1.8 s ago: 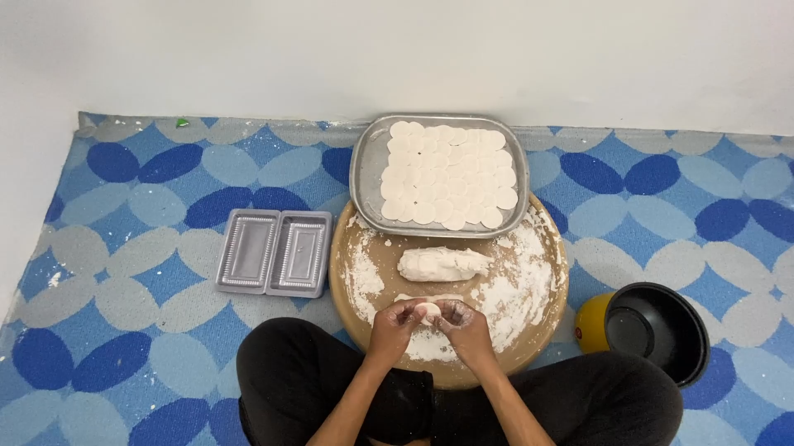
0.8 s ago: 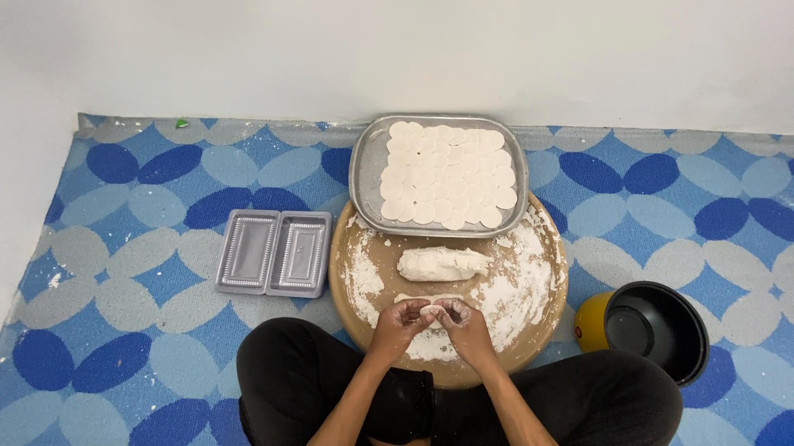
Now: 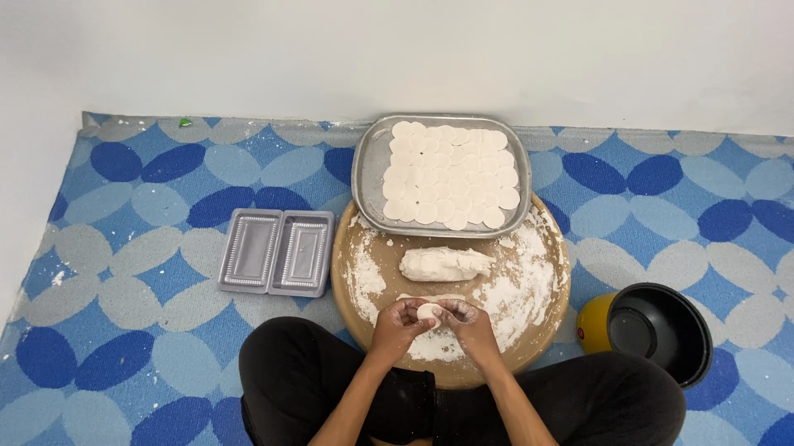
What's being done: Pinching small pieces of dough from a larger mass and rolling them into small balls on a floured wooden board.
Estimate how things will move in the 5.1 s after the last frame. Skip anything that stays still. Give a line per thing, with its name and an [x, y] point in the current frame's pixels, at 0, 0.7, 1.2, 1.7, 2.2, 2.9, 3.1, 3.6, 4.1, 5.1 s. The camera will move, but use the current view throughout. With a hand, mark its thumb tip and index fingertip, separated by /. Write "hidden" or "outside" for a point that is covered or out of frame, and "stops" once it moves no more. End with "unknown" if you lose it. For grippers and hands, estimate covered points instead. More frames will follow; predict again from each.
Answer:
left hand: [432, 326]/[427, 306] [435, 328]/[432, 311] [430, 315]/[425, 304] [431, 316]/[426, 305] [431, 316]/[428, 311] [424, 312]/[429, 316] [434, 323]/[426, 303] [428, 311]/[426, 309] [433, 320]/[425, 308] [426, 308]/[424, 306]

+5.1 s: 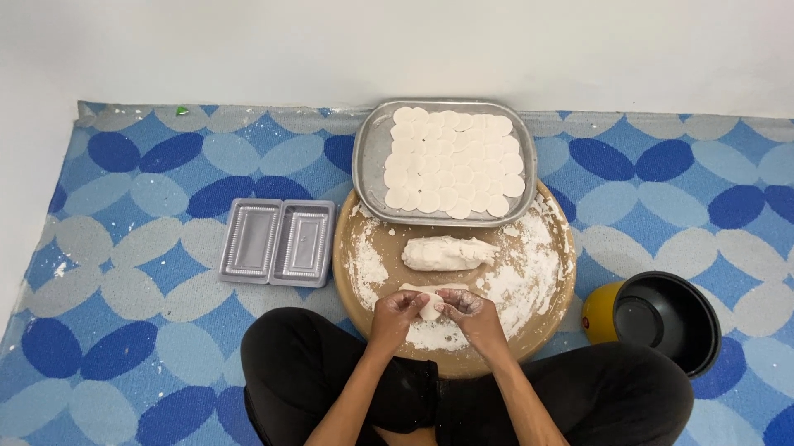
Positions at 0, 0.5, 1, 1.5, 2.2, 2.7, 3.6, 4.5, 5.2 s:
left hand: [428, 300]/[426, 298] [433, 312]/[425, 300] [432, 305]/[430, 303] [436, 311]/[428, 296] [433, 315]/[426, 294] [431, 315]/[421, 294] [433, 312]/[423, 295] [436, 314]/[428, 299] [425, 304]/[426, 297]

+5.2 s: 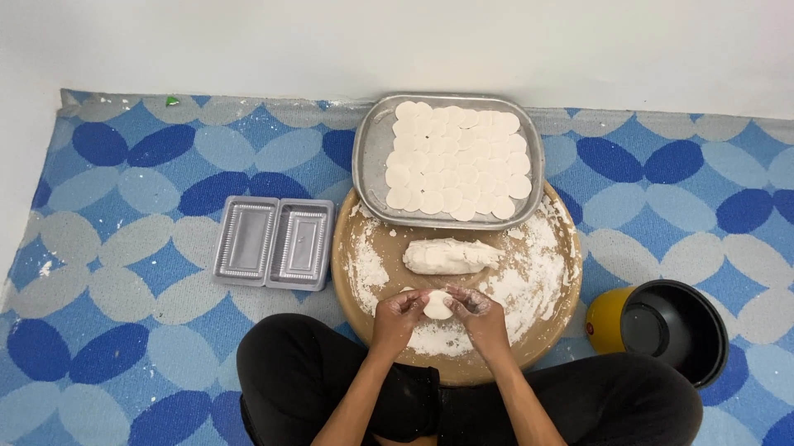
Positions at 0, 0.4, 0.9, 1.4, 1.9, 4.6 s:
flat round dough disc: [438, 305] [436, 305] [433, 309] [436, 305] [455, 286] [385, 115]
left hand: [428, 300]/[429, 293] [431, 305]/[429, 292] [429, 302]/[425, 288] [433, 308]/[426, 285] [418, 283]/[428, 284] [434, 313]/[435, 302]
right hand: [449, 304]/[453, 293] [448, 305]/[447, 297] [440, 308]/[441, 300] [443, 304]/[445, 292] [464, 288]/[465, 281] [453, 165]/[454, 158]

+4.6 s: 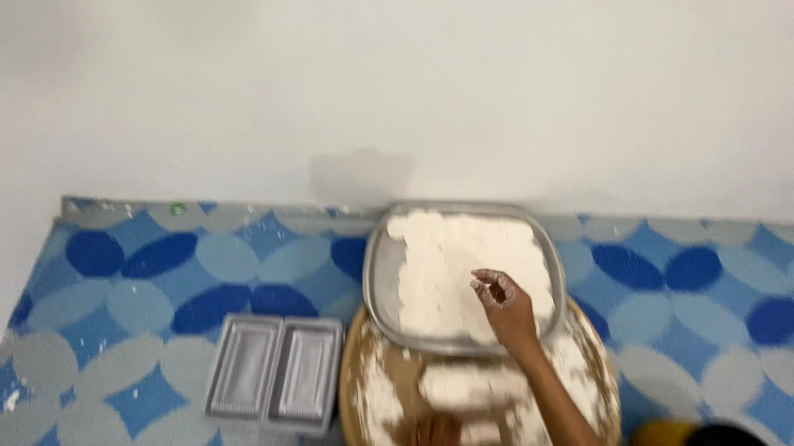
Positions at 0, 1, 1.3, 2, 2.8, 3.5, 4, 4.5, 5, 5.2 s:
thin dough strip: [471, 435] [463, 439] [459, 431] [450, 425] [459, 420] [456, 405] [473, 424] stops
small dough piece: hidden hidden hidden hidden [501, 391] [499, 401] [498, 408] [451, 407] [474, 437] [484, 434]
left hand: [453, 431]/[454, 416] [467, 441]/[474, 400] [463, 435]/[472, 399] [465, 435]/[473, 402] [477, 429]/[469, 403] [475, 418]/[459, 393] [481, 429]/[478, 406] [458, 414]/[460, 403] [470, 437]/[480, 418] [477, 435]/[485, 419]
right hand: [476, 285]/[476, 276] [485, 433]/[479, 409] [481, 432]/[478, 406] [489, 418]/[487, 401] [506, 401]/[506, 383] [479, 420]/[476, 405] [506, 414]/[507, 402] [480, 438]/[481, 396] outside/[479, 433] [491, 438]/[483, 423]

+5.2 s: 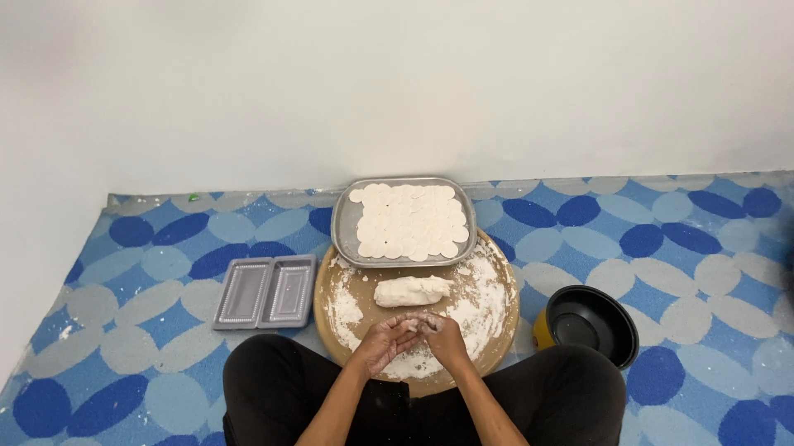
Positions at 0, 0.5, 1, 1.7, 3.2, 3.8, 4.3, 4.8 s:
small dough piece: [413, 325] [401, 311] [387, 319] [407, 321] stops
left hand: [408, 326]/[416, 319] [397, 307]/[405, 305] [388, 320]/[391, 308] [400, 330]/[408, 315] [406, 324]/[409, 316] [402, 323]/[412, 321] [403, 322]/[408, 309] [407, 325]/[410, 318]
right hand: [416, 322]/[412, 316] [420, 323]/[417, 293] [423, 313]/[427, 293] [412, 341]/[414, 315] [420, 333]/[412, 305] [417, 324]/[411, 311] [415, 327]/[417, 293] [416, 339]/[407, 311]

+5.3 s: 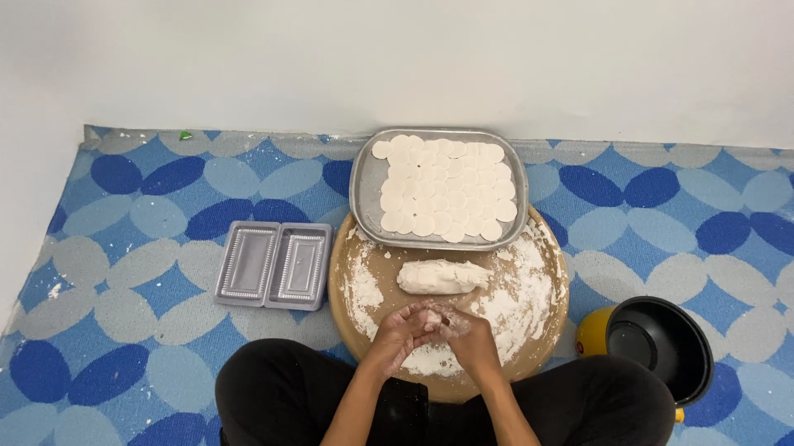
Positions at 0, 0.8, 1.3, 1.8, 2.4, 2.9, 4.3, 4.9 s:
small dough piece: [431, 318] [417, 305] [430, 312] [421, 317] [427, 323] [429, 321] [423, 326] [423, 324]
left hand: [427, 319]/[431, 308] [414, 307]/[416, 305] [424, 315]/[432, 304] [420, 319]/[425, 310] [421, 323]/[427, 311] [426, 331]/[426, 311] [425, 326]/[429, 324] [415, 327]/[421, 320]
right hand: [436, 331]/[433, 308] [432, 332]/[433, 294] [437, 330]/[434, 300] [429, 337]/[435, 293] [433, 341]/[429, 307] [432, 320]/[430, 323] [432, 351]/[428, 320] [426, 330]/[417, 311]

